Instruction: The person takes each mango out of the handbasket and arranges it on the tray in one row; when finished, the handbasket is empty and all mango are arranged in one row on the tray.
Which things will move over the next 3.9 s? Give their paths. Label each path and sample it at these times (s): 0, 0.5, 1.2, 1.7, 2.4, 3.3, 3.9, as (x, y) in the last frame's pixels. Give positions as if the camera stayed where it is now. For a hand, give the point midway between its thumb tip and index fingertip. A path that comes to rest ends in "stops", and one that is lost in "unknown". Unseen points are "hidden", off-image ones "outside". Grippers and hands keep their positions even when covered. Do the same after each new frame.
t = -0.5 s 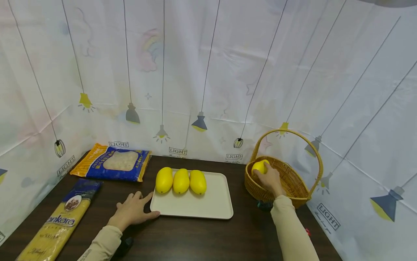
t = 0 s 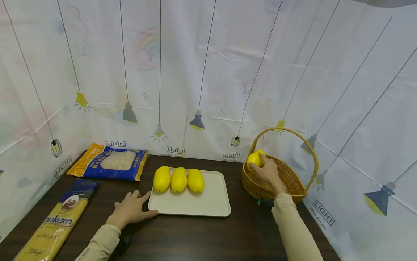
yellow mango: (255, 159) (245, 159) (227, 168) (217, 177) (212, 182) stops
right hand: (261, 157) (250, 157) (231, 166) (222, 176) (216, 181) (226, 173) (239, 175)

